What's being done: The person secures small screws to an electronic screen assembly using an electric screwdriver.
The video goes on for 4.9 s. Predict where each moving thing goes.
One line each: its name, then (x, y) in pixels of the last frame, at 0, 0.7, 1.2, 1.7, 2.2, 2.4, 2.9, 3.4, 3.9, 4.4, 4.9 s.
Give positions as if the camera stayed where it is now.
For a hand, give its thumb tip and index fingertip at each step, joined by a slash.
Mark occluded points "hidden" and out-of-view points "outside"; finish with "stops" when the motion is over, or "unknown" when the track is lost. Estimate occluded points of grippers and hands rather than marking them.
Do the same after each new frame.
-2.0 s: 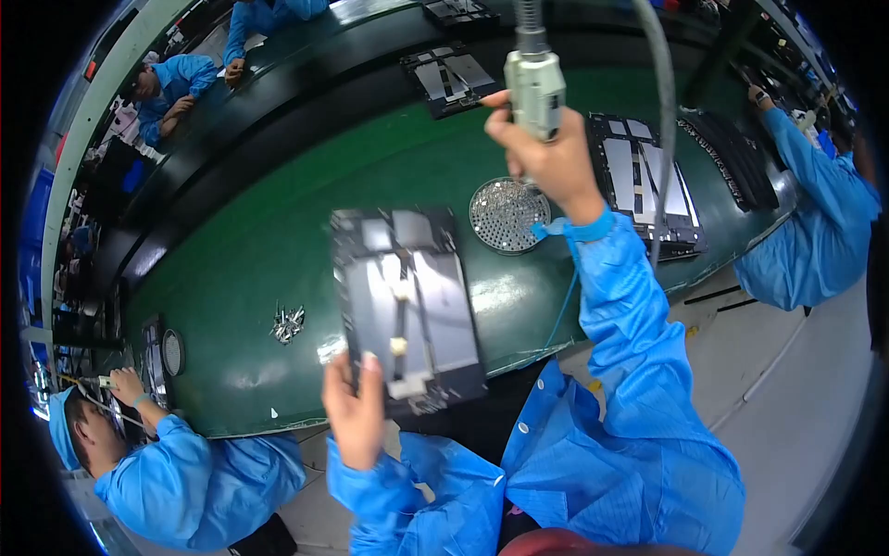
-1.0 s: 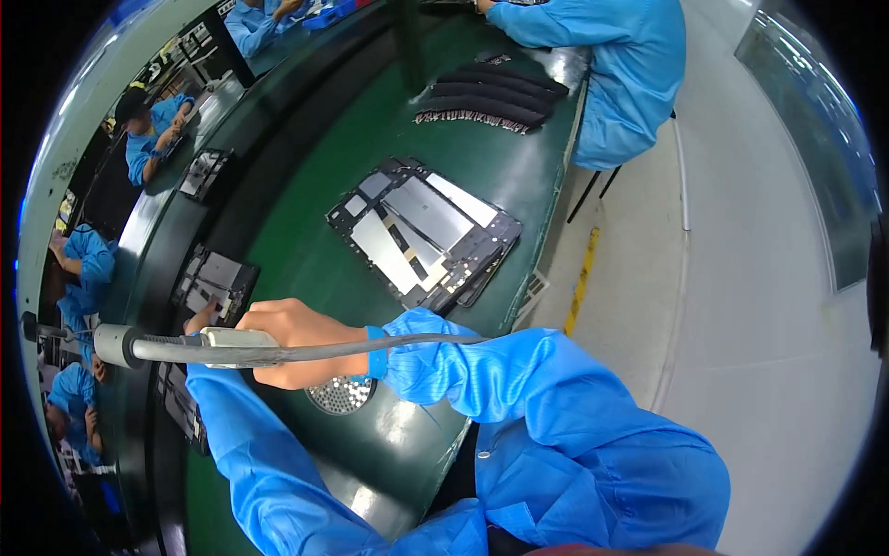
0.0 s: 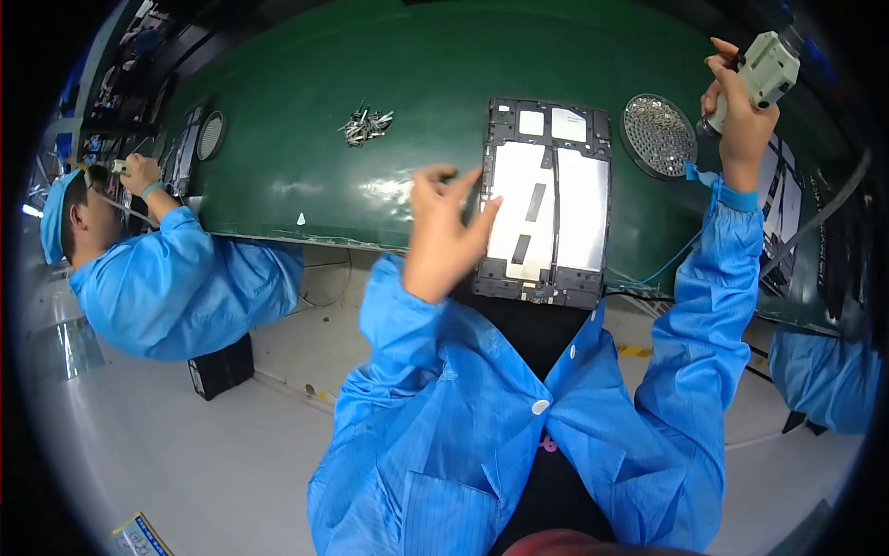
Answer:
electric screwdriver: (757, 76) (705, 38) (722, 121) (696, 115) (679, 121) (680, 124) (678, 122) (674, 120) (678, 121) (566, 69) (504, 70)
small metal bracket: hidden hidden (504, 33) (526, 50) (485, 30) (488, 33) (483, 33) (487, 32) (480, 47) (509, 99) (507, 102)
left hand: (479, 190)/(460, 159) (336, 103)/(331, 99) (493, 42)/(493, 32) (518, 57)/(514, 50) (477, 36)/(475, 26) (479, 37)/(476, 25) (476, 37)/(473, 25) (479, 41)/(477, 32) (463, 54)/(466, 50) (491, 100)/(494, 96) (488, 105)/(488, 97)
right hand: (717, 61)/(714, 42) (682, 61)/(692, 51) (715, 75)/(713, 69) (684, 82)/(678, 62) (674, 79)/(665, 64) (676, 79)/(668, 65) (674, 79)/(666, 65) (669, 75)/(661, 56) (674, 76)/(666, 55) (545, 3)/outside (475, 11)/(461, 8)

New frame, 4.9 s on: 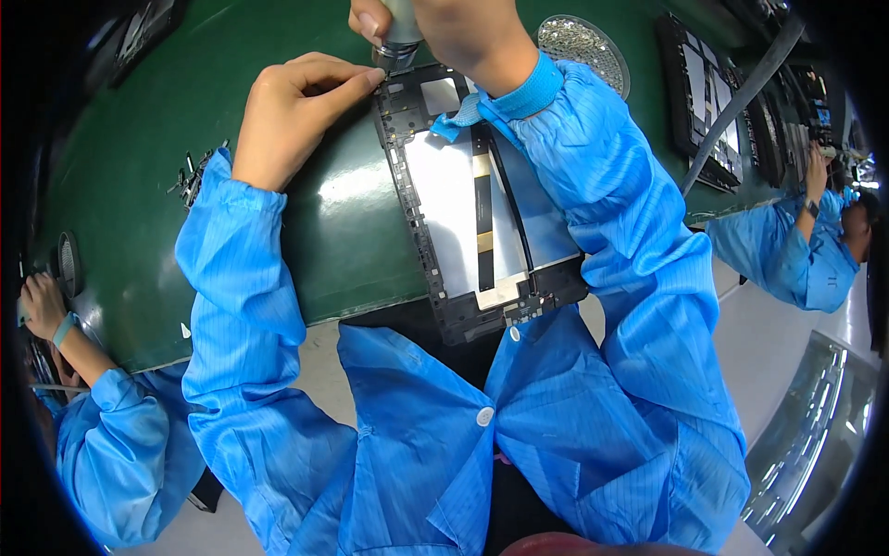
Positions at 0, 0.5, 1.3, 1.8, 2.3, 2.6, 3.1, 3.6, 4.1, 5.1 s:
electric screwdriver: (401, 24) (395, 47) (386, 55) (370, 46) outside outside (803, 86) (825, 145) (751, 64) (427, 33)
tablet screen assembly: (481, 208) (481, 208) (481, 208) (481, 208) (437, 115) outside outside stops
tablet screen assembly: (706, 104) (706, 104) (706, 104) (706, 104) (706, 104) (706, 104) (706, 104) (740, 70) (413, 205) (490, 212)
left hand: (365, 84)/(359, 74) (364, 79)/(363, 71) (358, 80)/(353, 76) (331, 82)/(328, 74) (446, 232)/(416, 177) outside outside outside (320, 169)/(305, 157) (387, 73)/(396, 75)
right hand: outside outside outside/(330, 3) outside outside outside (792, 87)/(793, 82) (822, 135)/(815, 115) (799, 73)/(739, 9) outside

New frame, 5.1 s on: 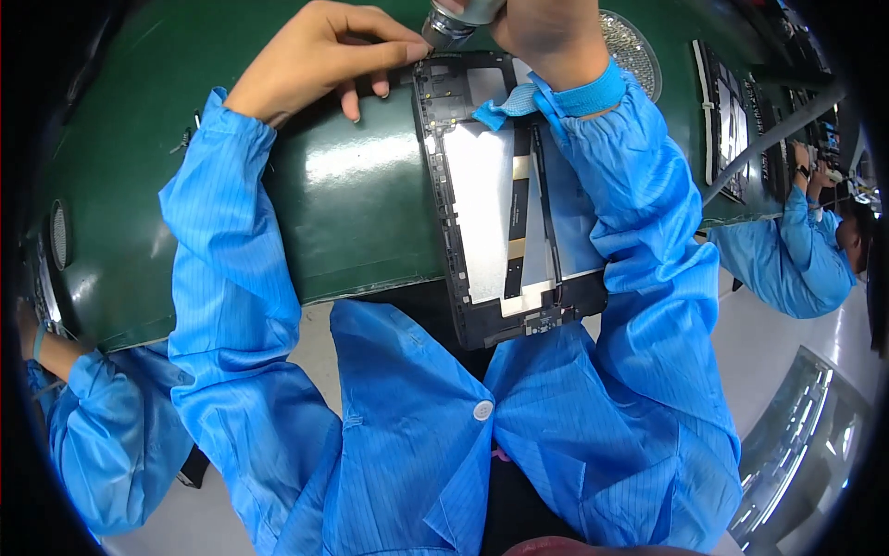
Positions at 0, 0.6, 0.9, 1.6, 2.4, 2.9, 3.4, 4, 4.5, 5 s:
electric screwdriver: (461, 13) (425, 60) (429, 57) (438, 52) (464, 29) (460, 24) (454, 28) (469, 21) (421, 33) (435, 30)
left hand: (405, 50)/(413, 53) (399, 52)/(406, 54) (389, 47)/(395, 50) (373, 42)/(380, 48) (390, 52)/(397, 58) (382, 57)/(390, 61) (385, 54)/(395, 60) (384, 52)/(390, 54) stops

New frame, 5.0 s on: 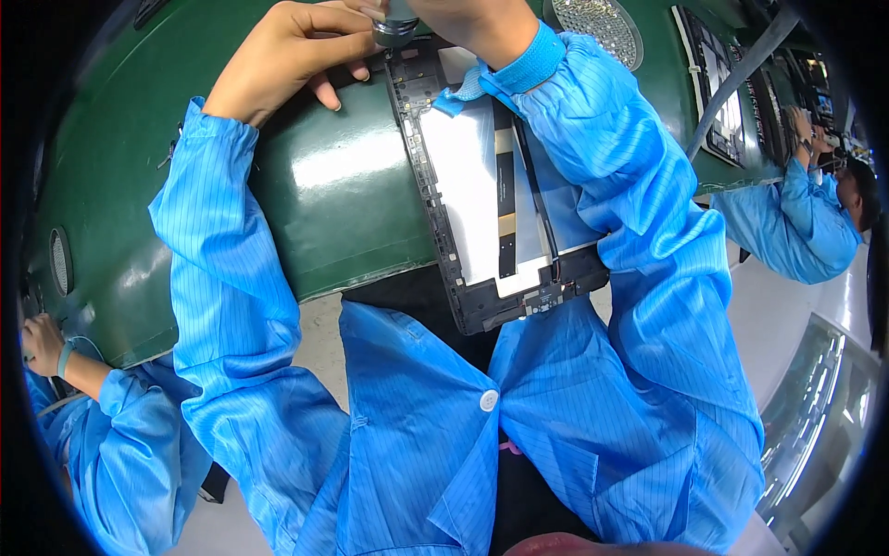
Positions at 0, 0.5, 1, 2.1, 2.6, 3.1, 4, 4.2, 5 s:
electric screwdriver: (394, 14) (398, 9) (399, 11) hidden hidden hidden (826, 136) (784, 56) outside
tablet screen assembly: (497, 188) (497, 188) (497, 188) outside outside stops
tablet screen assembly: (713, 89) (713, 89) (713, 89) (713, 89) (713, 89) (714, 82) outside (448, 159) (480, 181)
left hand: (352, 44)/(361, 48) (367, 41)/(376, 42) (363, 45)/(373, 45) outside outside (691, 12)/(673, 3) unknown

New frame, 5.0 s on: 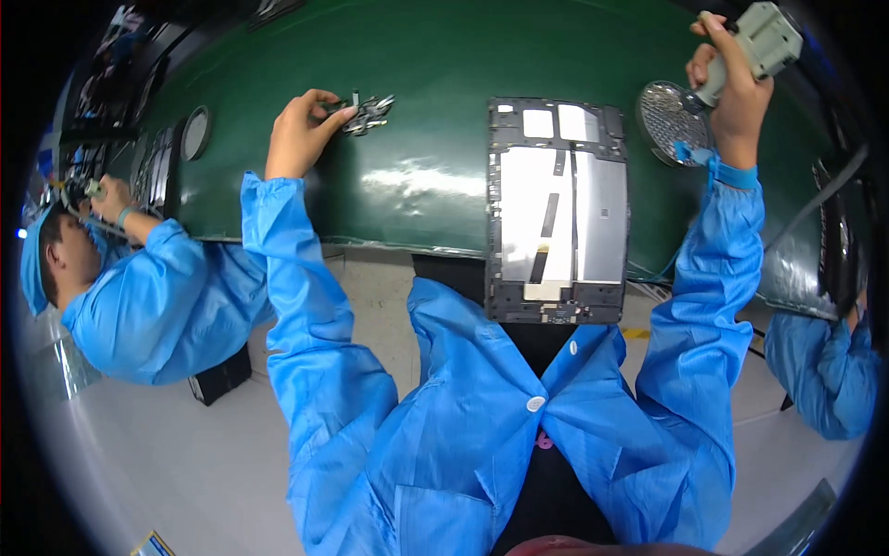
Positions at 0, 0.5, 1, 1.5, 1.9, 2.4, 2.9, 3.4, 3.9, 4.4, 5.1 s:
electric screwdriver: (750, 49) (753, 62) (699, 82) (695, 98) (698, 111) (697, 110) (695, 108) (643, 81) (522, 70) (522, 73) (502, 87)
small metal bracket: (354, 100) (325, 87) (422, 11) (469, 40) (483, 44) (471, 38) (478, 39) (513, 92) (512, 84) (521, 93) hidden
left hand: (344, 103)/(331, 100) (327, 95)/(324, 92) (429, 24)/(444, 19) (456, 37)/(467, 21) (462, 49)/(466, 36) (458, 46)/(460, 33) (464, 49)/(468, 45) (486, 90)/(492, 86) (481, 88)/(487, 88) (491, 92)/(497, 89) (495, 93)/(504, 90)
right hand: (717, 27)/(702, 19) (713, 25)/(707, 25) (694, 24)/(690, 28) (700, 46)/(683, 49) (706, 52)/(691, 56) (707, 54)/(690, 60) (705, 51)/(692, 42) (648, 6)/outside outside outside outside/(472, 10)

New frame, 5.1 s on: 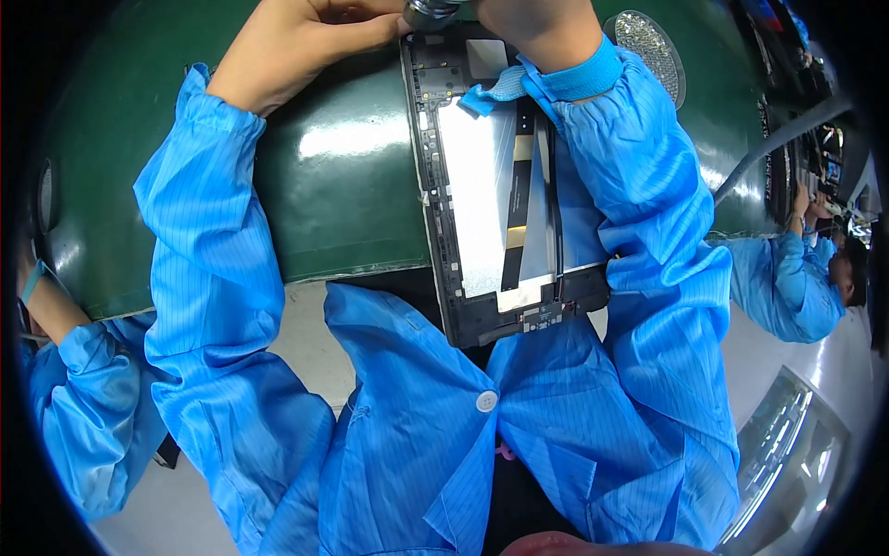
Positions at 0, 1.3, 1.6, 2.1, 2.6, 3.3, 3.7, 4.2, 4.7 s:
electric screwdriver: (433, 8) outside outside outside outside outside outside stops
left hand: (401, 28)/(413, 22) (434, 36)/(449, 8) (428, 36)/(442, 8) (419, 37)/(440, 10) outside (377, 23)/(382, 17) (378, 24)/(384, 16) (366, 24)/(369, 20) (370, 25)/(369, 24)

